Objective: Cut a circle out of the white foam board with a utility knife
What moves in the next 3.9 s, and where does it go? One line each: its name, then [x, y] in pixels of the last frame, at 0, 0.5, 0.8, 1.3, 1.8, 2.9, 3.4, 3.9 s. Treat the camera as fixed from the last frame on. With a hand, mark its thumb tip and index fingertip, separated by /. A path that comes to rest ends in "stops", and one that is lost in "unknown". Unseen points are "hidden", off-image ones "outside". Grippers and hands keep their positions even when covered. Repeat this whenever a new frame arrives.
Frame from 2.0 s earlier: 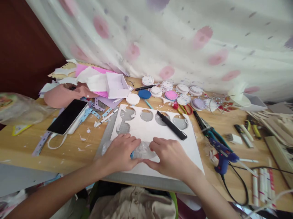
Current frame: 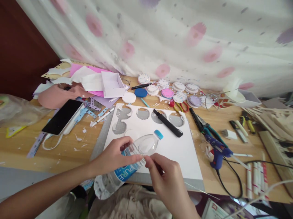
clear plastic water bottle with blue cap and label: [127, 166] [122, 174] [120, 175] [119, 175] [118, 175] [112, 178] [118, 184] [123, 189]
thin silver wire: [144, 158] [138, 159] [137, 158] [137, 156] [137, 155] [135, 163] [135, 171] [141, 168]
left hand: [142, 155]/[134, 153] [136, 159]/[134, 157] [133, 155]/[134, 157] [130, 149]/[132, 160] [128, 145]/[133, 158] [123, 147]/[136, 180] [132, 157]/[128, 177] [137, 164]/[146, 177]
right hand: [147, 158]/[150, 173] [143, 161]/[155, 178] [142, 160]/[158, 178] [144, 157]/[157, 180] [143, 155]/[151, 183] [146, 167]/[152, 180] [145, 160]/[159, 158] [144, 150]/[143, 146]

